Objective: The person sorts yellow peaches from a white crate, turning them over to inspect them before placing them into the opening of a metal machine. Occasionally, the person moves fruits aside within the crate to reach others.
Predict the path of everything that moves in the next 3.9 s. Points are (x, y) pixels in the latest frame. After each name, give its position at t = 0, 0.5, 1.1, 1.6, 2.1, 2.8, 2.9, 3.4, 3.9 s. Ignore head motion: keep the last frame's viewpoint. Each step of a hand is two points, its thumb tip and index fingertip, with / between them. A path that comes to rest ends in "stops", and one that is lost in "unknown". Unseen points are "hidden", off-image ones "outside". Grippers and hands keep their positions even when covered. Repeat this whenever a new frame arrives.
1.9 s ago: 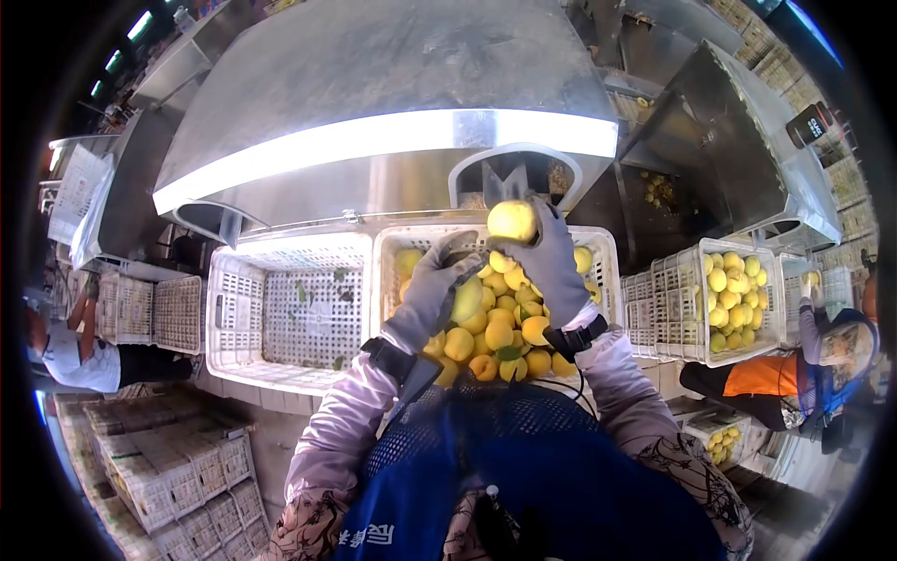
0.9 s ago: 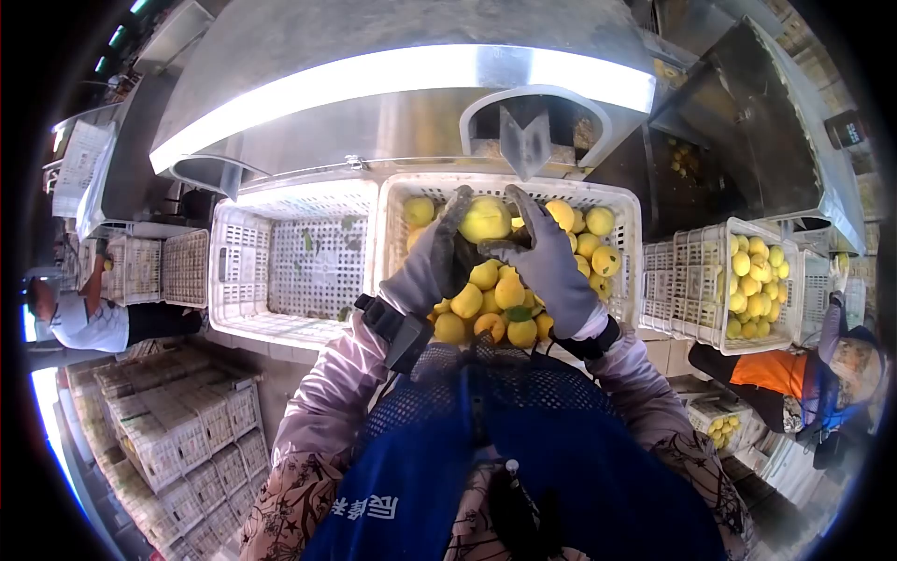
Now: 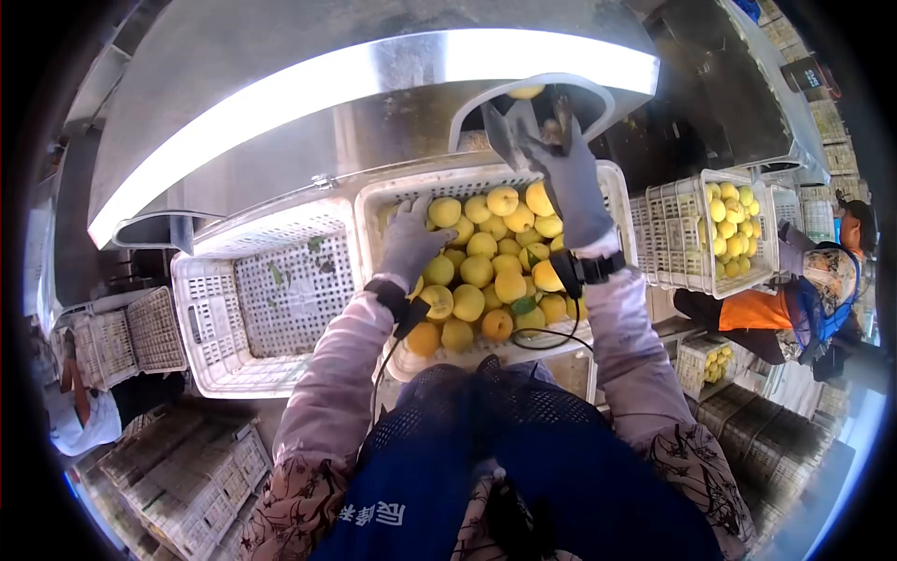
yellow peach: (541, 198) (539, 194) (589, 198) (527, 218) (522, 143) hidden hidden hidden hidden
yellow peach: hidden hidden hidden (470, 202) (454, 215) (495, 227) (498, 224) (536, 161) (518, 98)
yellow peach: hidden hidden hidden (469, 263) (458, 272) (471, 288) (482, 289) (502, 240) (462, 287)
left hand: (448, 225)/(423, 195) (472, 217)/(446, 201) (518, 208)/(485, 189) (457, 202)/(491, 203) (455, 240)/(466, 219) (483, 236)/(490, 225) (494, 222)/(501, 214) (491, 174)/(494, 172) (454, 239)/(459, 236)
right hand: (522, 144)/(552, 117) (526, 208)/(548, 176) (613, 192)/(581, 182) (539, 248)/(535, 186) (497, 157)/(537, 121) (497, 262)/(512, 180) (507, 262)/(527, 185) (510, 189)/(543, 126) (488, 100)/(524, 80)

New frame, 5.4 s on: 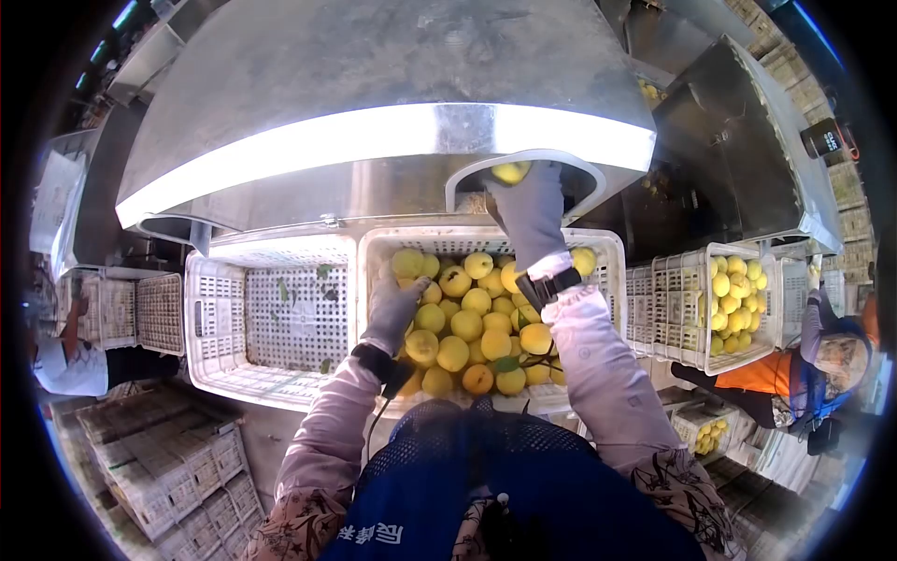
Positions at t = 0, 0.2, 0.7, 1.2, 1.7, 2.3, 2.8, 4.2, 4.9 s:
yellow peach: hidden (542, 282) (540, 284) (522, 303) (521, 226) hidden hidden hidden hidden
yellow peach: (408, 264) (411, 258) (432, 262) (473, 295) (430, 293) (420, 294) (439, 261) (406, 288) (481, 279)
large yellow peach: hidden hidden hidden (466, 345) (428, 351) (424, 349) (461, 307) (514, 186) hidden
left hand: (426, 274)/(403, 252) (434, 265)/(400, 248) (457, 286)/(437, 254) (474, 288)/(487, 277) (425, 286)/(446, 275) (407, 281)/(438, 283) (424, 236)/(458, 251) (409, 275)/(405, 263) (482, 295)/(478, 245)
right hand: (486, 177)/(530, 156) (520, 197)/(551, 169) (535, 291)/(545, 268) (540, 295)/(525, 281) (511, 238)/(528, 201) (507, 194)/(541, 165) (465, 334)/(482, 270) (492, 201)/(530, 166) (483, 306)/(498, 240)

